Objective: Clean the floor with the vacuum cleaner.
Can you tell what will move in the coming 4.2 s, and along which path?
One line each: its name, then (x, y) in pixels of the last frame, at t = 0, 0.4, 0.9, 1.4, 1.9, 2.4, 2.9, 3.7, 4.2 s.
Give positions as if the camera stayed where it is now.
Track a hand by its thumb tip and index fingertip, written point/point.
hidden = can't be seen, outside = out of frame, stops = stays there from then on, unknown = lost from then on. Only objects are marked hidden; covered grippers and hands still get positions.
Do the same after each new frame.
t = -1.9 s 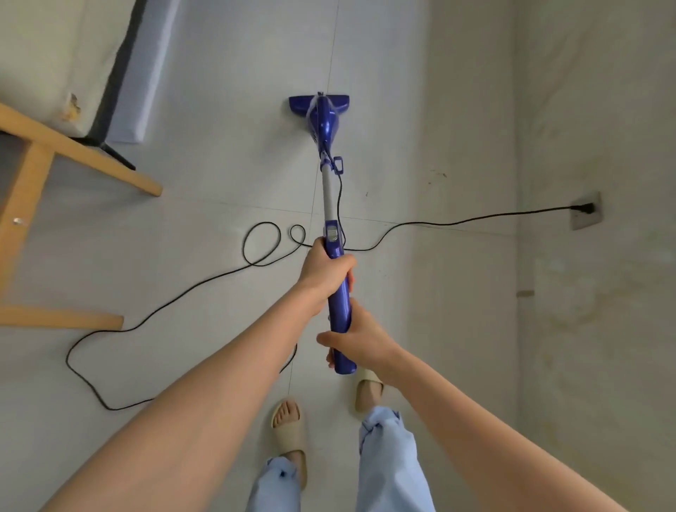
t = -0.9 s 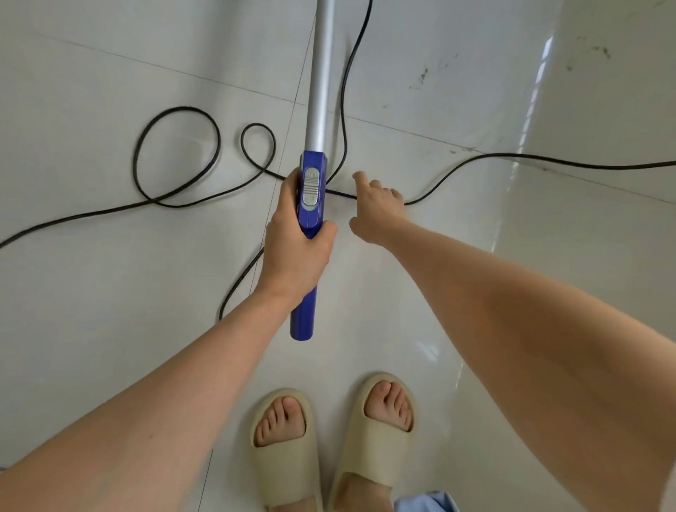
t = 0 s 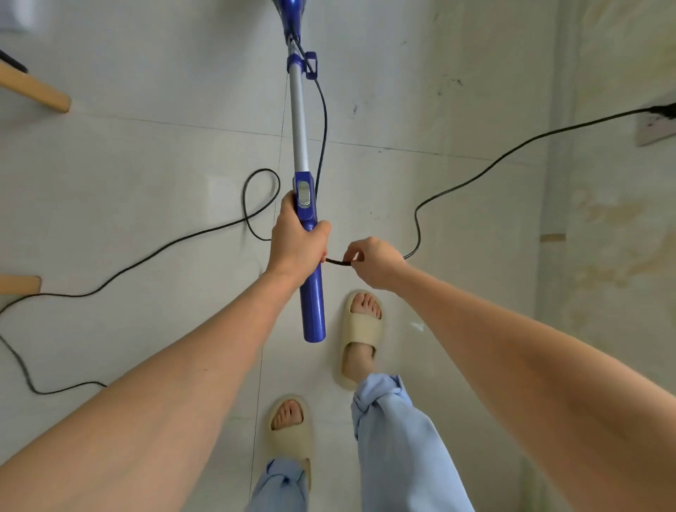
blue stick vacuum cleaner: (300, 143) (326, 291) (456, 469) outside hidden hidden hidden hidden hidden
black power cord: (346, 263) (394, 399) (491, 456) (445, 378) stops
left hand: (319, 225)/(313, 200) (354, 389)/(345, 358) outside outside unknown
right hand: (361, 260)/(344, 262) (439, 448)/(416, 438) outside outside unknown

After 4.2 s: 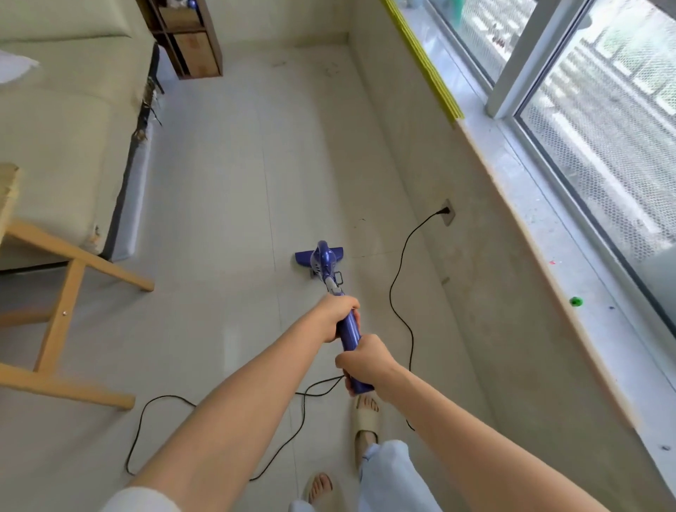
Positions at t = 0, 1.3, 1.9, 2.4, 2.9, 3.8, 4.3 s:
blue stick vacuum cleaner: (333, 287) (335, 252) (392, 288) (336, 236) (318, 226) (312, 321) (310, 263)
left hand: (357, 310)/(355, 313) (348, 273)/(349, 274) (386, 279)/(390, 280) (362, 253)/(364, 251) (337, 246)/(338, 245) (333, 317)/(325, 314) (330, 283)/(324, 286)
right hand: (344, 365)/(347, 353) (334, 324)/(336, 314) (405, 326)/(404, 319) (378, 288)/(380, 281) (351, 279)/(348, 272) (299, 372)/(300, 361) (299, 332)/(302, 322)

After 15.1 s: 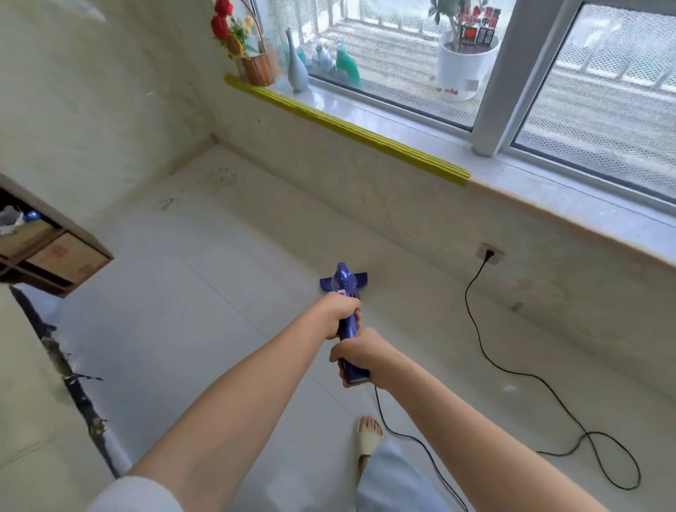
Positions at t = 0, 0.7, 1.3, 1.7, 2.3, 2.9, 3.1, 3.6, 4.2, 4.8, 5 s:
blue stick vacuum cleaner: (344, 289) (313, 203) (281, 169) (280, 195) (273, 297) (268, 269) (252, 223) (256, 200) (238, 242) (214, 287) (224, 260)
right hand: (336, 361)/(341, 348) (301, 251)/(308, 245) (261, 208)/(275, 209) (263, 241)/(270, 237) (257, 329)/(254, 325) (248, 295)/(250, 285) (228, 272)/(243, 264) (225, 243)/(234, 241) (214, 296)/(220, 287) (174, 310)/(180, 300) (186, 279)/(193, 271)

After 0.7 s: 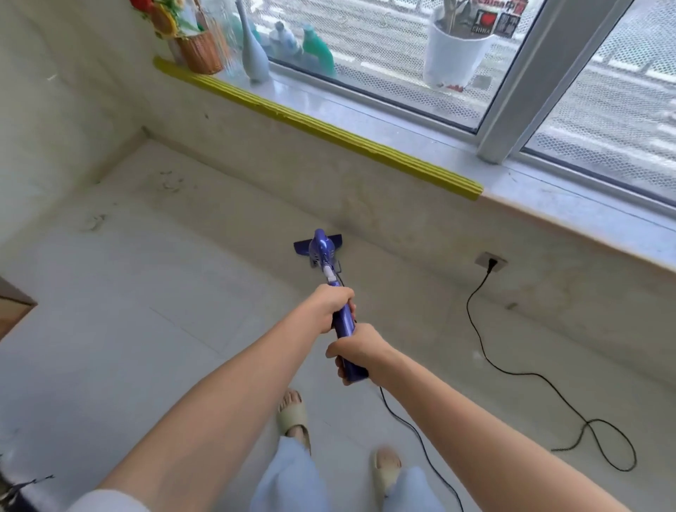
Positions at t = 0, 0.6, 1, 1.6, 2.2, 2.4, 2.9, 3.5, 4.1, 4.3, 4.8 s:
blue stick vacuum cleaner: (331, 274) (277, 226) (285, 272) (326, 478) (304, 421) (257, 328) (247, 273) (246, 373) (227, 471) (229, 405) (257, 260)
left hand: (353, 298)/(351, 300) (307, 253)/(302, 248) (311, 296)/(309, 292) (338, 424)/(339, 463) (322, 392)/(316, 404) (296, 352)/(291, 354) (263, 298)/(262, 296) (292, 392)/(278, 396) (262, 451)/(251, 448) (260, 394)/(253, 391) (264, 289)/(264, 284)
right hand: (331, 355)/(339, 345) (261, 294)/(278, 287) (277, 353)/(285, 344) outside (288, 487)/(289, 473) (238, 422)/(257, 400) (214, 347)/(226, 338) (228, 480)/(234, 463) outside (177, 461)/(184, 439) (200, 316)/(215, 309)

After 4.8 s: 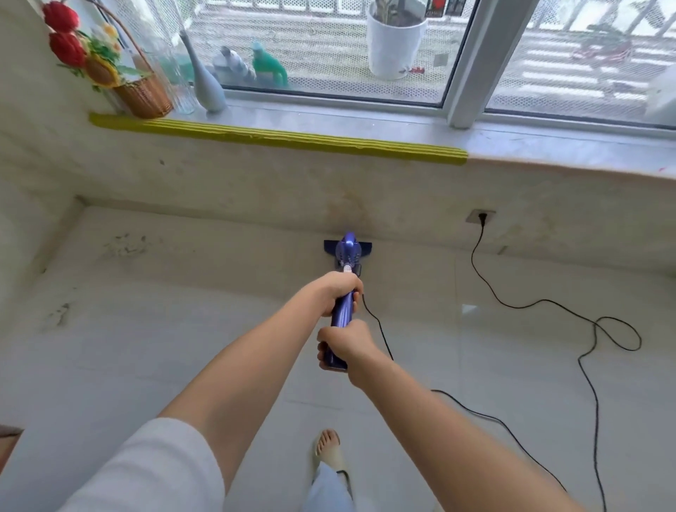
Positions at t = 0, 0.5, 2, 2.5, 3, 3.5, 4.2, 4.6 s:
blue stick vacuum cleaner: (348, 269) (341, 267) (357, 398) (274, 329) (360, 387) (473, 448) (332, 348) (349, 371)
left hand: (360, 296)/(359, 291) (354, 291)/(355, 287) (399, 382)/(403, 391) (312, 335)/(307, 337) (396, 375)/(412, 387) (491, 407)/(498, 415) (362, 338)/(363, 343) (377, 344)/(380, 354)
right hand: (323, 341)/(328, 330) (327, 341)/(330, 330) (437, 457)/(435, 448) (325, 400)/(323, 386) (433, 447)/(423, 431) (576, 482)/(573, 475) (413, 390)/(403, 383) (437, 396)/(429, 391)

